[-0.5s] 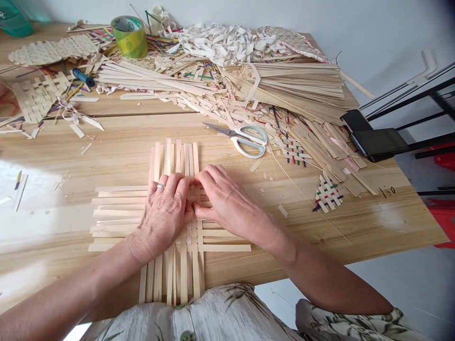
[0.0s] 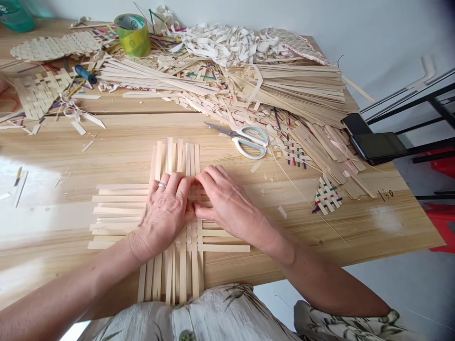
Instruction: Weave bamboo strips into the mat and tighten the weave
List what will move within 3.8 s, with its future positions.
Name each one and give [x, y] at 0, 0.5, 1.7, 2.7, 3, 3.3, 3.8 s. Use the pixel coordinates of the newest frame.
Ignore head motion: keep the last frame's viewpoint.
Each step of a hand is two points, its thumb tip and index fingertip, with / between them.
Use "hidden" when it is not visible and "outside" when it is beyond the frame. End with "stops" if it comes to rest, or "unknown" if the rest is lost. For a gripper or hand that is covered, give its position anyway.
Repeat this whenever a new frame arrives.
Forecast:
left hand: [183, 198]/[191, 186] [187, 199]/[192, 188] [163, 193]/[170, 190] [165, 191]/[172, 194] [146, 187]/[156, 180] [138, 189]/[148, 190] [143, 189]/[151, 190]
right hand: [194, 201]/[195, 192] [196, 201]/[195, 194] [189, 199]/[175, 194] [187, 193]/[176, 194] [190, 195]/[173, 191] [185, 195]/[164, 195] [179, 194]/[160, 190]

